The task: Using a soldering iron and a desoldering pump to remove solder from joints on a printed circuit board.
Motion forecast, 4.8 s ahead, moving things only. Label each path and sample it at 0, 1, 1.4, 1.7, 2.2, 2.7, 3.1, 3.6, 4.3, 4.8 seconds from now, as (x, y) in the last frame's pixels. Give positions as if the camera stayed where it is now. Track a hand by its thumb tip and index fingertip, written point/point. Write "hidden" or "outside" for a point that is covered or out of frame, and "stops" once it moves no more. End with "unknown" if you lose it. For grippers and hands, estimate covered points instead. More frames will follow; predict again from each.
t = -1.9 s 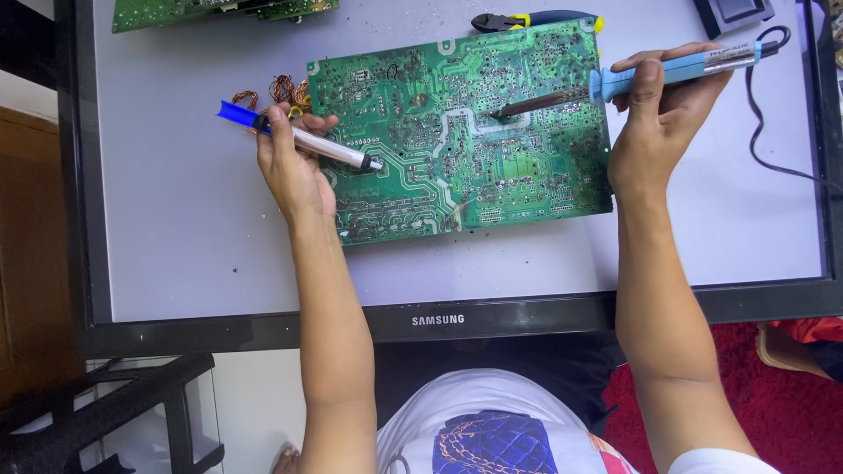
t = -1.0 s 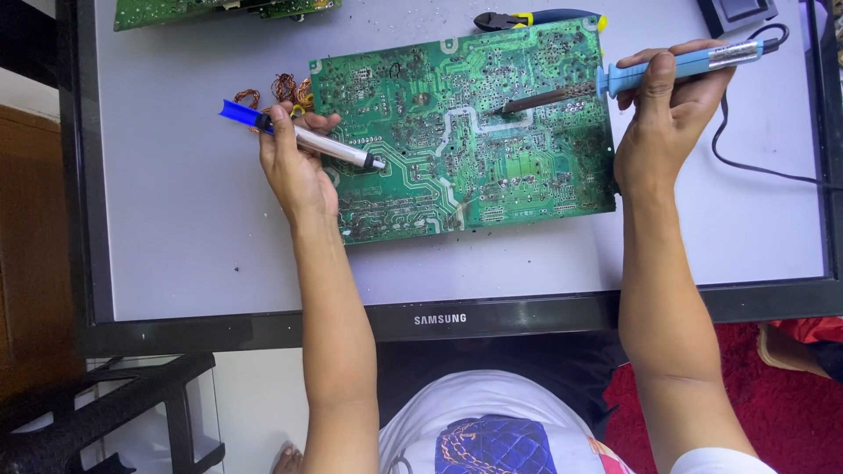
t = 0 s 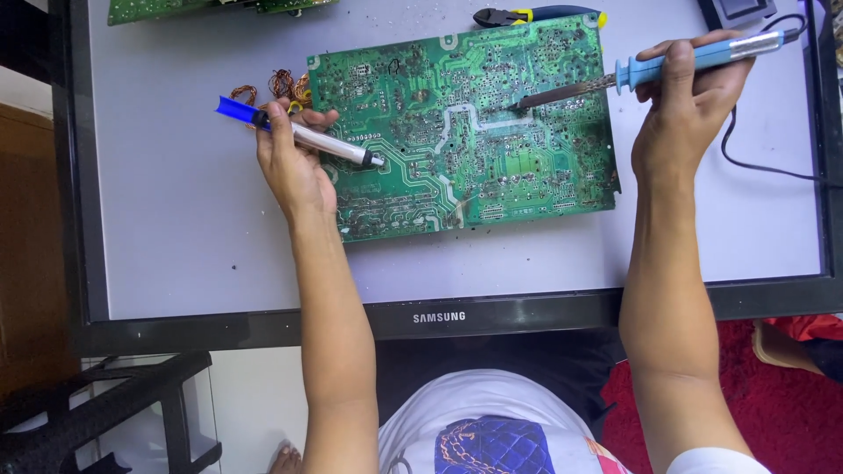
light blue soldering iron: (649, 71) (649, 76) (627, 77) (634, 72) (641, 82) (620, 82) (594, 116) (600, 113) (610, 105) (619, 97)
right hand: (684, 42)/(698, 48) (686, 48)/(702, 50) (660, 49)/(675, 54) (667, 41)/(672, 49) (673, 59)/(687, 60) (646, 58)/(667, 59) (602, 109)/(631, 99) (610, 109)/(641, 99) (625, 95)/(656, 90) (648, 79)/(671, 77)

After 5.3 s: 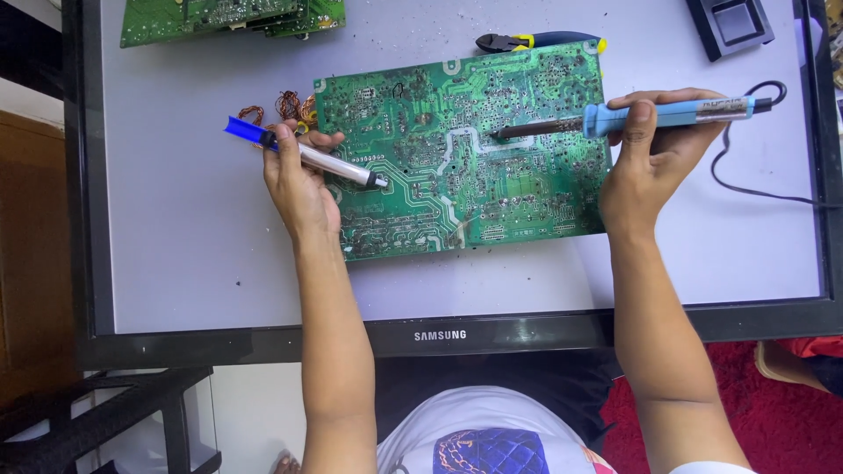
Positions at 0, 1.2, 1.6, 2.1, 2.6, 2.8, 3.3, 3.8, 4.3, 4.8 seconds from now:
light blue soldering iron: (620, 118) (655, 94) (638, 114) (640, 103) (643, 95) (643, 88) (642, 97) (632, 105) (641, 109) (634, 103)
right hand: (649, 99)/(669, 102) (692, 68)/(706, 73) (661, 86)/(689, 83) (665, 78)/(690, 78) (663, 70)/(694, 70) (669, 63)/(681, 71) (665, 71)/(690, 70) (660, 79)/(673, 92) (665, 85)/(695, 88) (647, 84)/(677, 80)

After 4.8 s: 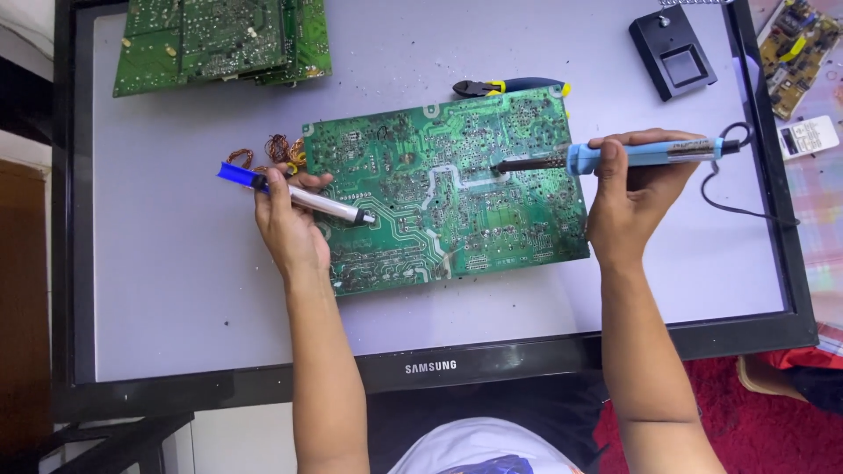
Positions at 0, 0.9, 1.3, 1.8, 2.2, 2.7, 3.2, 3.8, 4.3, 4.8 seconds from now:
light blue soldering iron: (605, 157) (604, 163) (605, 162) (605, 156) (613, 155) (614, 158) (626, 149) (641, 146) (614, 150) (617, 150)
blue and silver desoldering pump: (296, 195) (374, 145) (428, 130) (435, 133) (471, 128) (467, 129) (471, 129) (484, 136) (403, 169) (402, 177)
left hand: (271, 173)/(285, 168) (372, 133)/(364, 110) (392, 118)/(435, 105) (444, 132)/(446, 106) (486, 125)/(485, 99) (481, 121)/(479, 102) (486, 124)/(482, 105) (498, 136)/(502, 124) (388, 168)/(421, 168) (395, 168)/(426, 189)
right hand: (616, 141)/(642, 139) (605, 140)/(636, 141) (608, 143)/(641, 146) (611, 138)/(640, 139) (626, 136)/(649, 137) (625, 140)/(645, 139) (651, 126)/(665, 133) (675, 123)/(686, 130) (642, 131)/(656, 132) (645, 128)/(660, 132)

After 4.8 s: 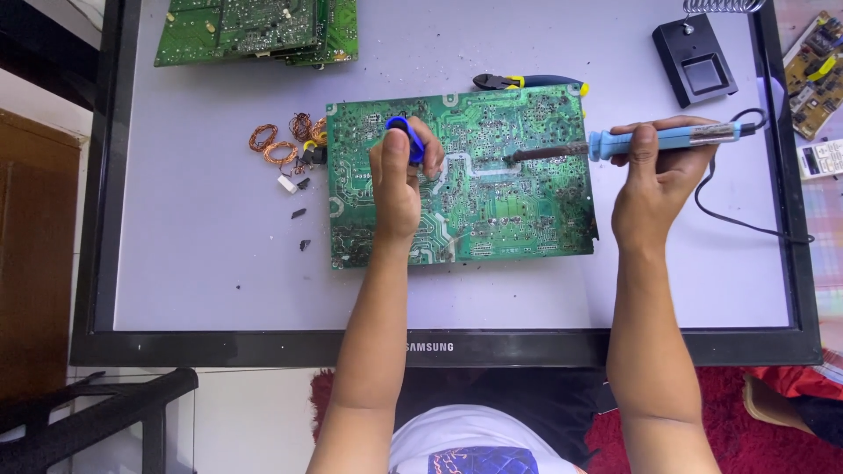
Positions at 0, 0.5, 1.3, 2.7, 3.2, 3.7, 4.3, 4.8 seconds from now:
light blue soldering iron: (622, 144) (614, 143) (606, 136) (610, 127) (621, 139) (610, 133) (610, 138) (624, 143)
blue and silver desoldering pump: (410, 149) (419, 137) (391, 129) (395, 134) (394, 134) (398, 133) (470, 106) (487, 110)
left hand: (403, 137)/(433, 164) (421, 129)/(445, 133) (394, 124)/(407, 110) (406, 127)/(408, 110) (406, 129)/(408, 113) (412, 128)/(412, 113) (486, 103)/(488, 82) (504, 108)/(505, 92)
right hand: (650, 123)/(665, 128) (639, 124)/(652, 129) (611, 123)/(639, 115) (623, 107)/(644, 106) (643, 118)/(655, 123) (619, 115)/(643, 115) (619, 119)/(643, 119) (641, 122)/(661, 125)

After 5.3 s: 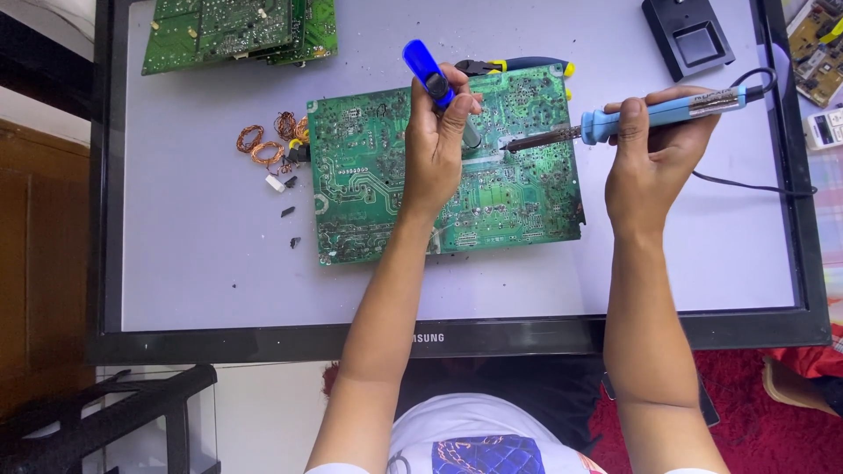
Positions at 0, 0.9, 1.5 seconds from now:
light blue soldering iron: (615, 122) (588, 123) (586, 124)
blue and silver desoldering pump: (447, 100) (371, 142) (365, 153)
left hand: (463, 98)/(463, 80) (376, 137)/(391, 131) (351, 143)/(392, 169)
right hand: (638, 98)/(659, 101) (605, 104)/(623, 107) (605, 103)/(621, 106)

